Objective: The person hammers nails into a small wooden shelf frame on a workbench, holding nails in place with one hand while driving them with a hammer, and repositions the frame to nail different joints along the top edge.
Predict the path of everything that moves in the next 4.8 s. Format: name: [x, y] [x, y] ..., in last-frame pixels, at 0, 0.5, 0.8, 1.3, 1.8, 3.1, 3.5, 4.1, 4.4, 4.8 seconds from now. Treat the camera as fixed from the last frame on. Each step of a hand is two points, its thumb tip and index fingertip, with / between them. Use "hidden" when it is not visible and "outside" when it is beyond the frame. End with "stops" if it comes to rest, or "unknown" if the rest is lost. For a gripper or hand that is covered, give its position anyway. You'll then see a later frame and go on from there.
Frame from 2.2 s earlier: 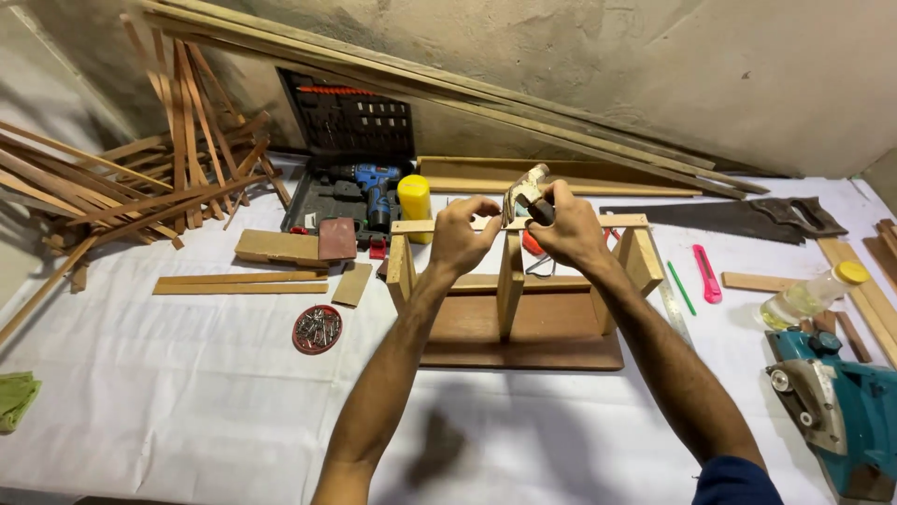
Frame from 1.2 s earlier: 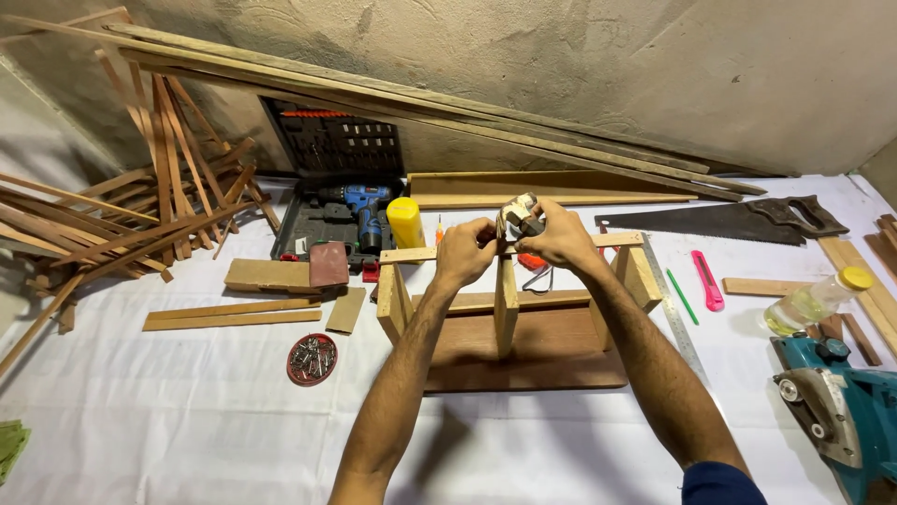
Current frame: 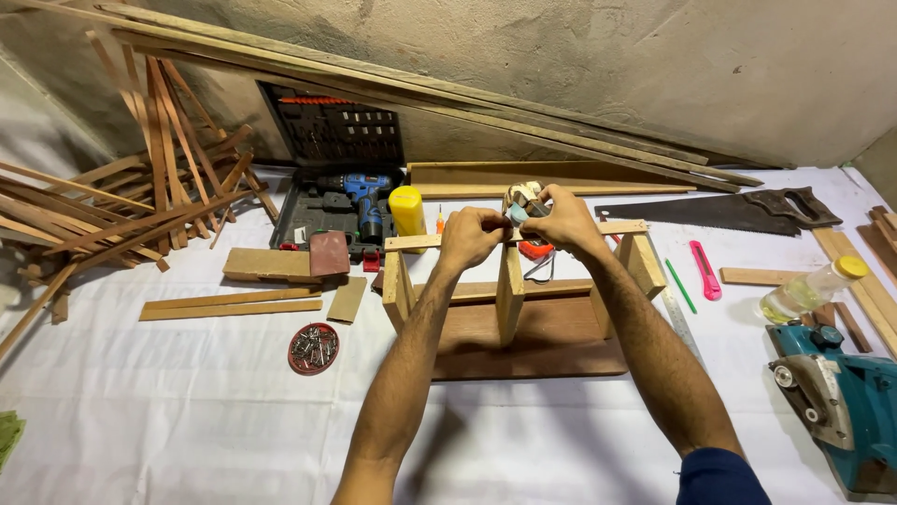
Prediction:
left hand: [509, 230]/[509, 222] [508, 228]/[507, 222] [512, 231]/[508, 223] [513, 231]/[509, 222] [505, 232]/[505, 223] [505, 234]/[505, 224] [505, 234]/[498, 223] [500, 232]/[489, 220] stops
right hand: [524, 227]/[539, 207] [537, 207]/[544, 209] [530, 211]/[538, 214] [531, 210]/[540, 214] [529, 219]/[537, 224] [533, 213]/[537, 216] [529, 217]/[531, 218] [529, 224]/[531, 227] stops

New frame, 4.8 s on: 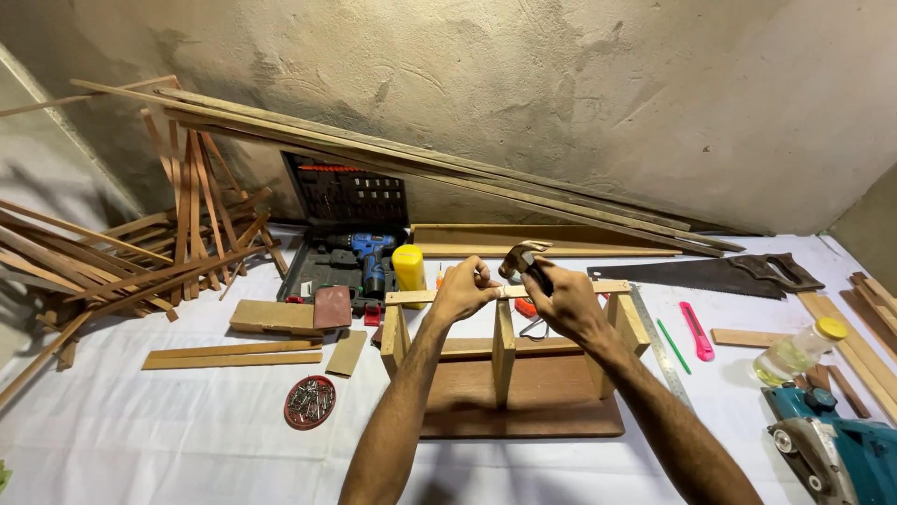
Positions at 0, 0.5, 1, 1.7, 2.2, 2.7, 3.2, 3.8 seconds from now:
left hand: [497, 291]/[485, 281] [496, 291]/[485, 283] [497, 289]/[484, 281] [494, 290]/[482, 279] [493, 289]/[480, 280] [493, 289]/[480, 278] [485, 304]/[478, 301] [484, 290]/[488, 282]
right hand: [528, 283]/[529, 282] [526, 287]/[526, 285] [524, 283]/[522, 281] [524, 284]/[521, 274] [524, 287]/[521, 282] [522, 281]/[519, 274] [534, 292]/[550, 275] [533, 283]/[545, 270]

